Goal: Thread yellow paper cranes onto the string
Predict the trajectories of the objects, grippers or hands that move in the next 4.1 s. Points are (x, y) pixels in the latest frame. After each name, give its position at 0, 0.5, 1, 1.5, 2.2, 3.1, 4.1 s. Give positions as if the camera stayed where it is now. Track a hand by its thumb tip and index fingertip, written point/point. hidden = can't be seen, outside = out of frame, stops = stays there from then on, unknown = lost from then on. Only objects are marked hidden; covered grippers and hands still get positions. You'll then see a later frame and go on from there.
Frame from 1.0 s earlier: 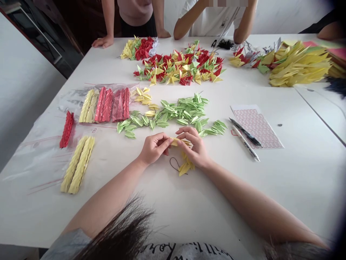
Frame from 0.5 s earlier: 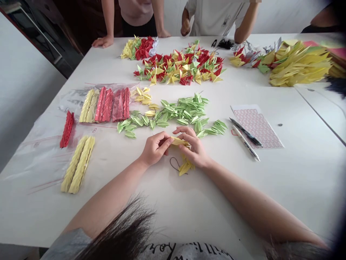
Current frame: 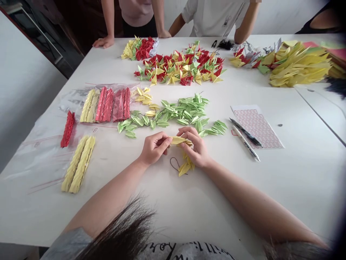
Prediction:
yellow paper crane: (179, 140) (174, 140) (171, 143) (171, 141) (173, 141) (169, 136) (184, 134)
left hand: (175, 139)/(169, 146) (179, 145)/(176, 146) (176, 145)/(172, 147) (173, 140)/(169, 136) (175, 140)/(171, 144) (168, 134)/(168, 138) (175, 148)/(180, 136)
right hand: (180, 143)/(180, 144) (180, 140)/(179, 141) (178, 143)/(177, 144) (176, 146)/(175, 144) (176, 144)/(178, 144) (187, 139)/(187, 139) (184, 135)/(185, 141)

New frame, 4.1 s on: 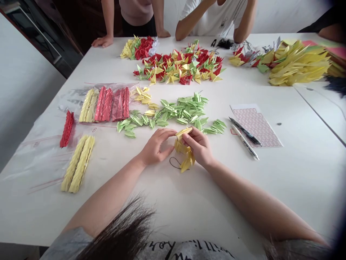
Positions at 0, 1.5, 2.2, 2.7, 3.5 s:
yellow paper crane: (183, 133) (171, 135) (173, 137) stops
left hand: (174, 147)/(179, 135) (172, 139)/(166, 133) (173, 141)/(170, 136) (171, 139)/(171, 135) (173, 139)/(173, 138)

